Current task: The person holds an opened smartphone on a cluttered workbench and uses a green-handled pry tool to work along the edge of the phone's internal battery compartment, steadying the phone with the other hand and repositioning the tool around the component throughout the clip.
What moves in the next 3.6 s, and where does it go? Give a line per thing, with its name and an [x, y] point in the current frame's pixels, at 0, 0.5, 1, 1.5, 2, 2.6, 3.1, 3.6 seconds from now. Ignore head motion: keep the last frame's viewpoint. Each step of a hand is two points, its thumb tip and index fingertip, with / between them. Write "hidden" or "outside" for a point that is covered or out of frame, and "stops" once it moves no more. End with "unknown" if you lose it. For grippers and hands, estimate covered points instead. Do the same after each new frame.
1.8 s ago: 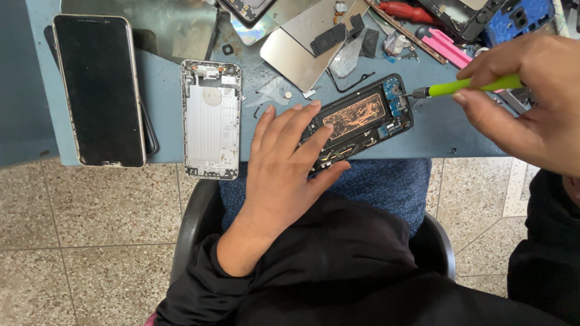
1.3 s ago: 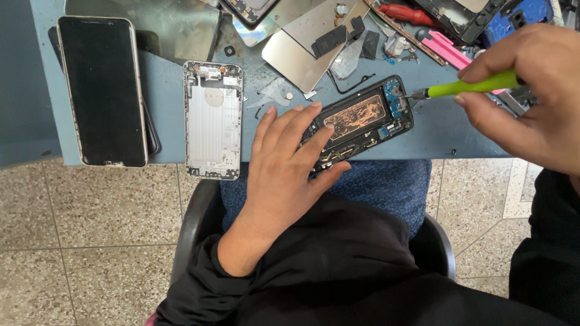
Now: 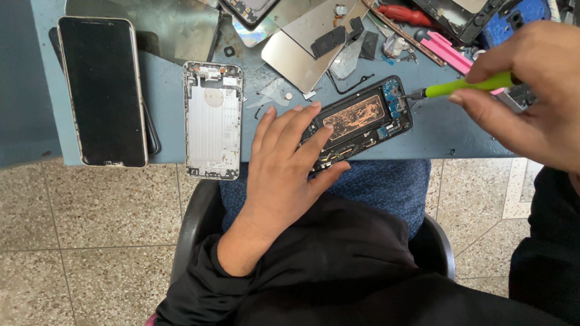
right hand: [457, 108]/[471, 81] [456, 107]/[470, 82] [461, 104]/[469, 82] [461, 105]/[466, 85] [458, 105]/[466, 83] [459, 108]/[465, 90] [452, 107]/[460, 95] [448, 107]/[457, 89]

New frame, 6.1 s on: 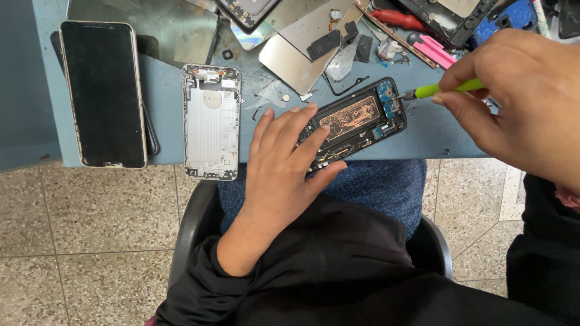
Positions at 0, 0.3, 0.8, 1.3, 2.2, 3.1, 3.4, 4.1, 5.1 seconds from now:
green-handled screwdriver tool: [449, 87] [449, 86] [448, 85] [444, 90] [475, 84] [488, 106] [491, 108] [471, 115] [406, 133]
left hand: [340, 167]/[324, 129] [340, 168]/[324, 129] [338, 167]/[323, 128] [338, 167]/[323, 128] [337, 167]/[322, 129] [337, 168]/[321, 131] [336, 168]/[321, 132] [334, 169]/[317, 132] [336, 172]/[307, 108]
right hand: [442, 101]/[454, 86] [440, 101]/[454, 84] [439, 97]/[453, 78] [427, 107]/[444, 89] [455, 98]/[489, 57] [485, 116]/[560, 70] [496, 116]/[527, 83] [465, 119]/[501, 85] [408, 138]/[431, 122]

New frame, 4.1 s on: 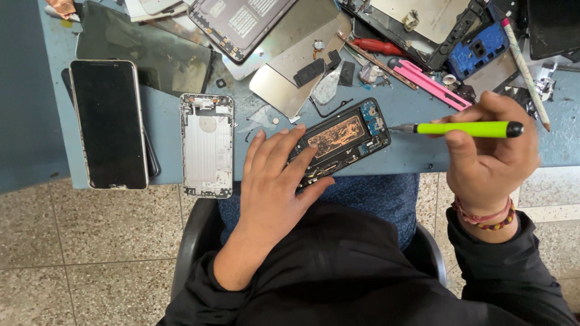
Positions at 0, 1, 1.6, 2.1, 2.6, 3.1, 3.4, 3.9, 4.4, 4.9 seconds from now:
green-handled screwdriver tool: [458, 129] [397, 148] [389, 154] [387, 149] [386, 159] [385, 164] stops
left hand: [328, 183]/[312, 147] [330, 185]/[301, 125] [330, 186]/[302, 127] [330, 186]/[306, 130] [318, 167]/[309, 139] [314, 165]/[310, 150] [314, 166]/[313, 152] stops
right hand: [452, 134]/[485, 102] [398, 153]/[420, 136] [392, 160]/[413, 144] [389, 156]/[411, 143] [397, 164]/[412, 146] [393, 171]/[408, 151] stops

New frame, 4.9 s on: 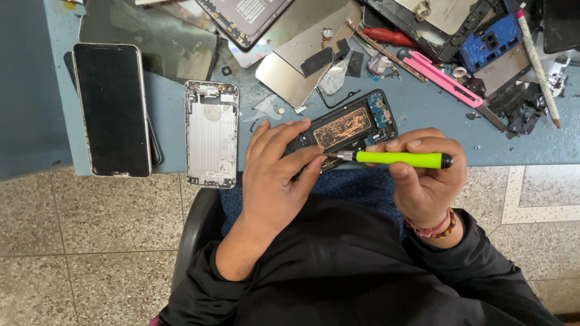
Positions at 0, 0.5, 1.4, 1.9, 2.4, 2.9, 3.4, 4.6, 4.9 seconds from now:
green-handled screwdriver tool: [389, 158] [404, 153] [456, 138] [458, 135] [457, 124] [446, 113] [449, 112] [444, 117] [446, 117]
left hand: [321, 161]/[319, 149] [317, 155]/[316, 140] [305, 156]/[313, 133] [334, 171]/[319, 136] [333, 182]/[324, 141] stops
right hand: [398, 165]/[414, 147] [416, 160]/[430, 145] [484, 145]/[487, 129] [481, 142]/[488, 127] [465, 132]/[492, 107] [443, 118]/[477, 87] [446, 119]/[478, 86] [442, 121]/[472, 91] [444, 122]/[475, 90]

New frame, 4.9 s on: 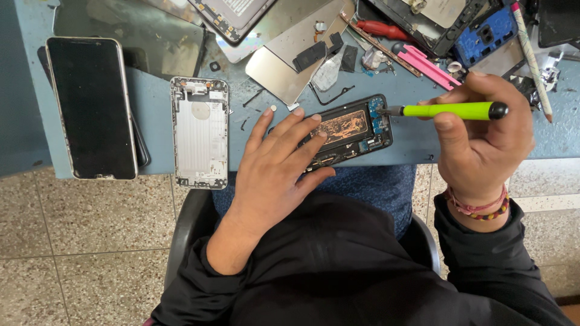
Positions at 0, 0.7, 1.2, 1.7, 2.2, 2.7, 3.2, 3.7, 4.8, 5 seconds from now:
green-handled screwdriver tool: [442, 110] [441, 112] [441, 102] [441, 99] [432, 88] [431, 86] [440, 125] [443, 118] [382, 147] [398, 140]
left hand: [329, 174]/[322, 138] [330, 174]/[322, 138] [330, 174]/[322, 138] [329, 174]/[321, 140] [330, 172]/[322, 136] [329, 173]/[321, 136] [330, 170]/[320, 134] [330, 169]/[318, 135] [321, 154]/[320, 139] [320, 150]/[319, 138]
right hand: [440, 116]/[471, 83] [441, 117]/[472, 86] [437, 108]/[470, 76] [434, 103]/[463, 76] [421, 101]/[425, 72] [419, 103]/[429, 77] [433, 135]/[450, 115] [436, 127]/[456, 108] [386, 157]/[408, 146] [401, 149]/[424, 139]

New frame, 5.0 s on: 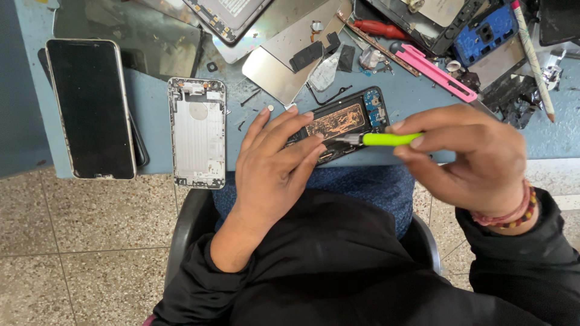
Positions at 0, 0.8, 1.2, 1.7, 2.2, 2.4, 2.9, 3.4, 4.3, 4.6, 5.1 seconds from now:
green-handled screwdriver tool: [397, 139] [445, 123] [440, 126] [443, 119] [440, 115] [438, 113] [427, 125] [431, 114] [427, 109] stops
left hand: [319, 149]/[318, 138] [295, 149]/[311, 120] [297, 149]/[312, 120] [300, 147]/[313, 121] [300, 149]/[314, 122] [300, 147]/[314, 122] [300, 150]/[313, 123] [299, 148]/[311, 124] stops
right hand: [400, 148]/[423, 138] [449, 129]/[479, 116] [437, 130]/[463, 118] [437, 117]/[462, 108] [428, 117]/[455, 104] [425, 120]/[452, 100] [416, 137]/[418, 118] [414, 136]/[427, 99] [418, 122]/[429, 96] [420, 120]/[434, 88] [428, 115]/[434, 94]

